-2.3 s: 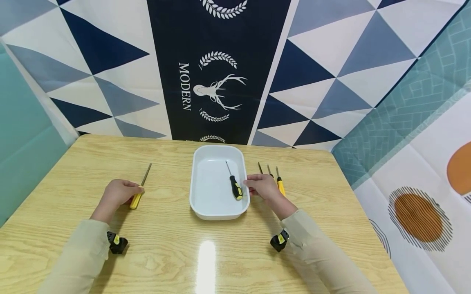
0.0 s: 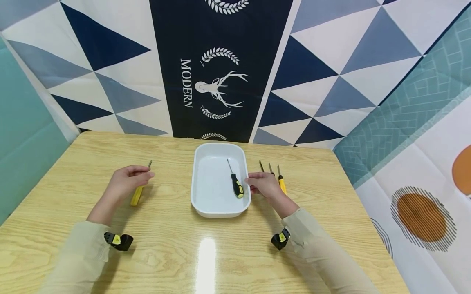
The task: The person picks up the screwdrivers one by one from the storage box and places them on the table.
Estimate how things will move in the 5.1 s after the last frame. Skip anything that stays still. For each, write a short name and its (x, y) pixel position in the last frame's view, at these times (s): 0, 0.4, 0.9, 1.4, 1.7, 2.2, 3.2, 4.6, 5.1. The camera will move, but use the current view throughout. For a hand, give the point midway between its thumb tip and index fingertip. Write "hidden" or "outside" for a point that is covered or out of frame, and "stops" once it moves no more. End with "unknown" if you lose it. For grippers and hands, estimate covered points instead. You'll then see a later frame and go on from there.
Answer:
left hand: (159, 171) (168, 170) (186, 167) (206, 168) (214, 169) (227, 169) (239, 175) (242, 180) (242, 181)

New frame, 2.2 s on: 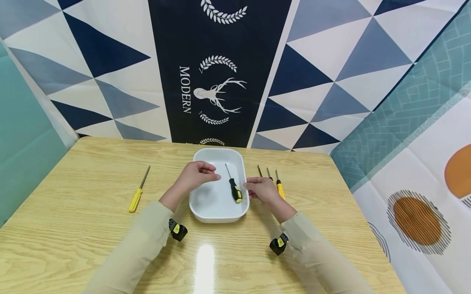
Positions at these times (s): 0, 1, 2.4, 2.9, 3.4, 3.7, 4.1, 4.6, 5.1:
left hand: (225, 174) (237, 179) (241, 184) (241, 185) stops

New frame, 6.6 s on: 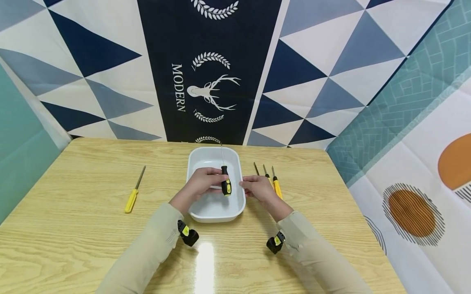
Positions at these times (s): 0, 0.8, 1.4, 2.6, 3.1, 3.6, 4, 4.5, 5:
black and yellow screwdriver: (224, 173) (222, 177) (214, 178) (190, 175) (183, 177) (177, 177) (171, 178) (165, 181) (161, 183)
left hand: (234, 176) (230, 180) (221, 182) (196, 180) (189, 180) (182, 180) (177, 181) (171, 183) (168, 185)

